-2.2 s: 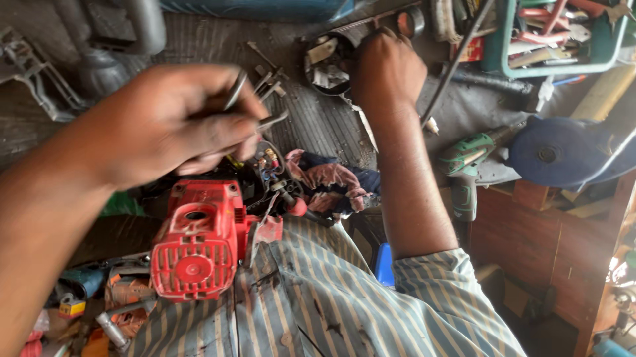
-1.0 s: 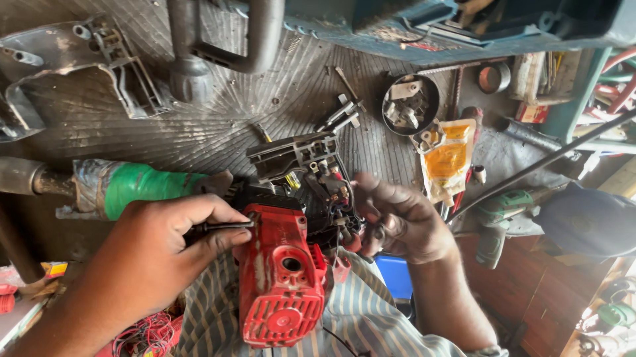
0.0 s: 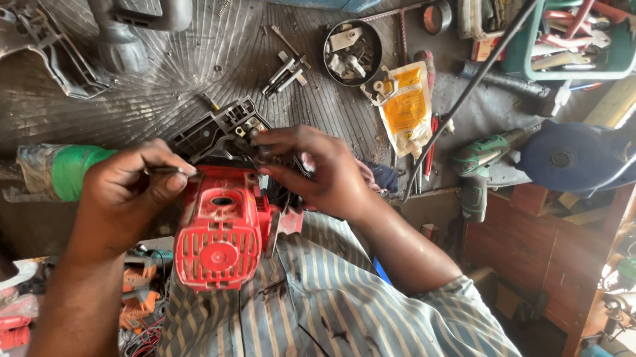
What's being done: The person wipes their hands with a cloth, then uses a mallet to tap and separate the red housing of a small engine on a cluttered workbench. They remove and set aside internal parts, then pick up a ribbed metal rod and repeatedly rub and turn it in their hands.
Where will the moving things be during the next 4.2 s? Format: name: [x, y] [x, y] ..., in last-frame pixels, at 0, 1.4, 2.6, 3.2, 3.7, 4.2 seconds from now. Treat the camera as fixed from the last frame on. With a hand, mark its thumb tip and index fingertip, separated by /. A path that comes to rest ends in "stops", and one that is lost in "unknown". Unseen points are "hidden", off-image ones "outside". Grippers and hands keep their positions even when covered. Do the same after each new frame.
long metal bolt: [169, 172] hidden hidden hidden [67, 313] [100, 287]
left hand: [185, 183]/[184, 174] [153, 205]/[162, 161] [188, 268]/[169, 261] [159, 308]/[161, 304] [69, 315]/[76, 308] [61, 283]/[88, 284]
right hand: [272, 174]/[268, 147] [273, 177]/[255, 172] [210, 289]/[210, 280] [176, 298]/[187, 274] [244, 256]/[245, 256] [249, 247]/[252, 256]

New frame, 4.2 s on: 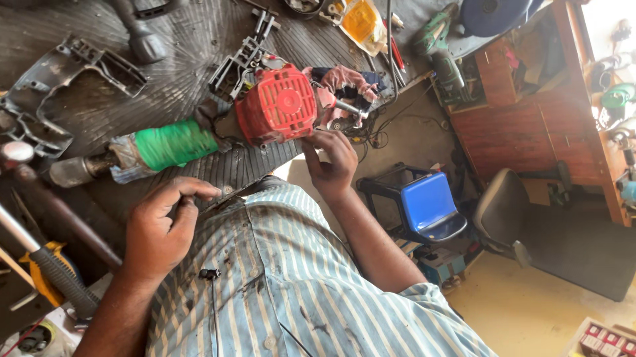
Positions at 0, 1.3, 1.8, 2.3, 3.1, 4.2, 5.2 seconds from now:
red ribbed T-handle rod wrench: hidden hidden hidden hidden outside outside [195, 24]
right hand: [304, 139]/[311, 131] [361, 129]/[365, 121] outside outside outside outside outside

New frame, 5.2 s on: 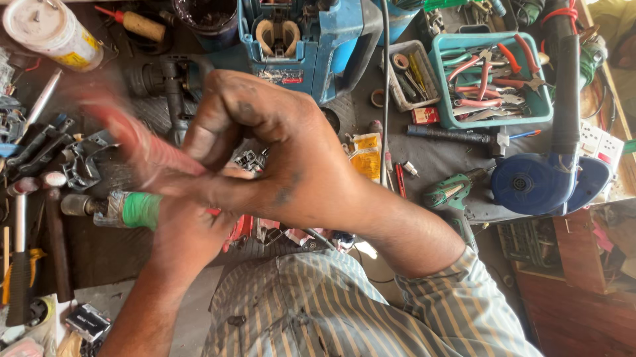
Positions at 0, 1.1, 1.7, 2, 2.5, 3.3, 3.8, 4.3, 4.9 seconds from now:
red ribbed T-handle rod wrench: [154, 151] [128, 181] [166, 106] [178, 110] [139, 148] [149, 139] [135, 153] [148, 150] [157, 181]
left hand: [239, 202]/[237, 185] [208, 199]/[203, 195] [238, 184]/[230, 176] [245, 186]/[235, 178] [239, 190]/[235, 184] [227, 189]/[233, 185] [226, 193]/[231, 192] [230, 192]/[236, 185] [237, 197]/[244, 188]
right hand: [181, 200]/[199, 148] [206, 203]/[184, 148] [200, 180]/[205, 125] [201, 162]/[203, 127] [213, 178]/[200, 138] [234, 183]/[203, 136] [235, 186]/[211, 138] [235, 186]/[218, 145] [240, 196]/[226, 150]

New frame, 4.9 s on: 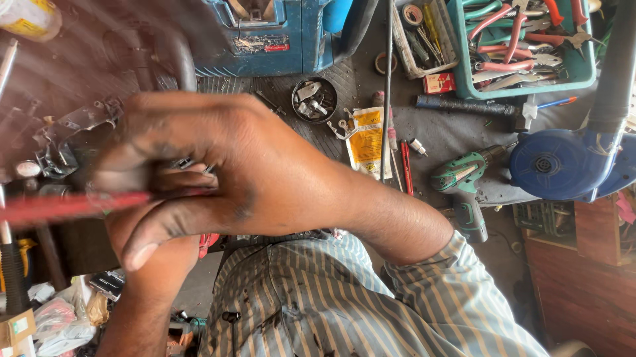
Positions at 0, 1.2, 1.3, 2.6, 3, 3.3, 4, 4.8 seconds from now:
red ribbed T-handle rod wrench: [70, 206] [85, 203] [75, 200] [94, 216] [96, 219] [94, 214] [94, 211] [105, 188]
left hand: [202, 197]/[207, 188] [198, 198]/[187, 201] [197, 200]/[187, 206] [172, 197]/[172, 200] [168, 201]/[170, 202] [180, 203]/[184, 203] [186, 202]/[191, 201] outside
right hand: [149, 241]/[122, 184] [171, 229]/[119, 190] [171, 231]/[121, 192] [173, 238]/[136, 206] [171, 246]/[137, 215] [170, 244]/[138, 215] [157, 242]/[146, 200] [174, 181]/[159, 178]

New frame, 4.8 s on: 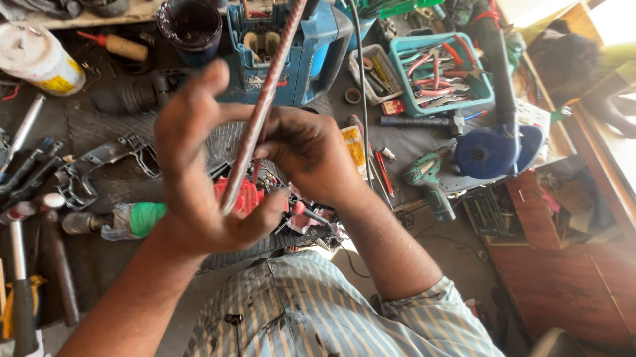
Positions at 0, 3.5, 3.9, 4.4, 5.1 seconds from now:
red ribbed T-handle rod wrench: [258, 124] [268, 138] [254, 139] [277, 108] [272, 101]
left hand: [269, 178]/[224, 93] [254, 79]/[255, 78] [243, 100]/[242, 99] [278, 163]/[273, 161] [257, 177]/[252, 158]
right hand: [260, 148]/[255, 142] [281, 238]/[281, 181] [289, 215]/[288, 199] [316, 150]/[296, 128] [239, 143]/[234, 88]

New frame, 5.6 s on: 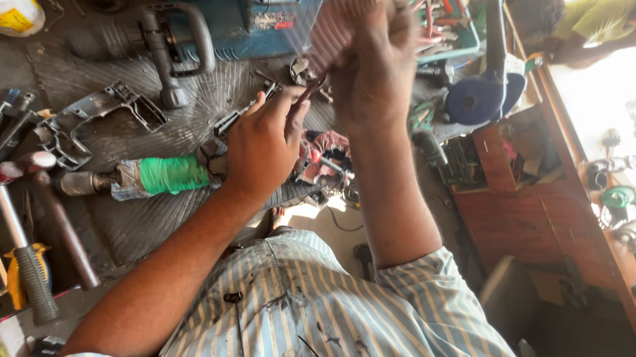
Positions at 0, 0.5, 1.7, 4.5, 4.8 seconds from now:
red ribbed T-handle rod wrench: [333, 60] [356, 88] [368, 29] hidden [311, 9]
left hand: [305, 107]/[304, 96] [309, 108]/[302, 104] [312, 104]/[308, 101] [263, 118]/[239, 80] [342, 144]/[357, 141]
right hand: [385, 4]/[359, 7] [379, 12]/[335, 39] outside/[332, 7] [110, 91]/[102, 69] [297, 94]/[295, 75]

